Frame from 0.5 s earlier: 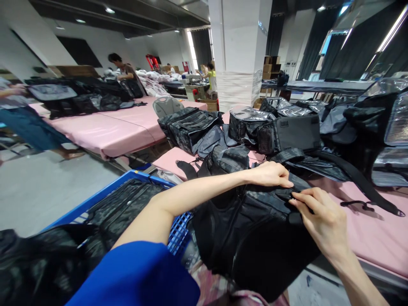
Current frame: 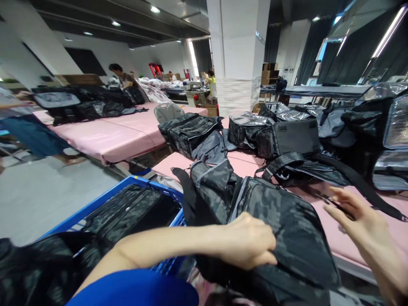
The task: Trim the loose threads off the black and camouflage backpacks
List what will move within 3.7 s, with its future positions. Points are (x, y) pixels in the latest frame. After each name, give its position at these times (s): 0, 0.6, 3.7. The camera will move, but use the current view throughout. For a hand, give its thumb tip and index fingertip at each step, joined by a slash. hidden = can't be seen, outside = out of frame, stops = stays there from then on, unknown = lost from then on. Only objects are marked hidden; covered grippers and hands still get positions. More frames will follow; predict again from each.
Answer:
black and camouflage backpack: (265, 229) (264, 239) (229, 199)
small black thread snips: (316, 232) (348, 279) (255, 255)
left hand: (277, 265)/(264, 251) (275, 256)/(283, 240) (199, 202)/(202, 186)

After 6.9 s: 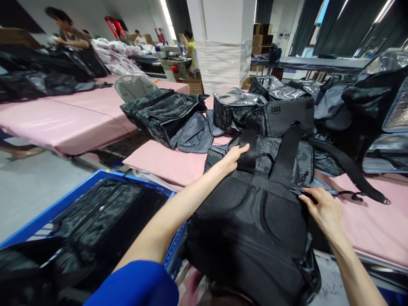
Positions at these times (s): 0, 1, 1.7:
small black thread snips: (307, 196) (304, 197) (295, 191)
right hand: (302, 195)/(303, 192) (299, 194)/(299, 193) (291, 189)/(292, 188)

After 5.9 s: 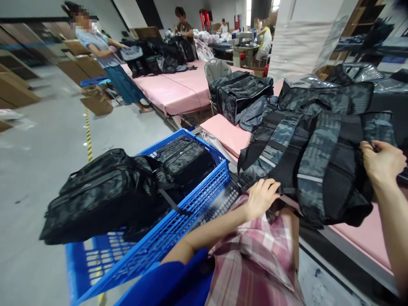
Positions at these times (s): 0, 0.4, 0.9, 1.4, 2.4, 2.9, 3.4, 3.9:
small black thread snips: hidden (340, 224) (312, 214) (310, 212) (339, 212) (328, 214) (325, 225) (314, 213)
left hand: (277, 198)/(279, 190) (293, 202)/(289, 203) (305, 207)/(302, 209) (303, 209)/(298, 210) (319, 196)/(309, 203) (322, 195)/(311, 204) (308, 217)/(311, 222) (265, 199)/(269, 196)

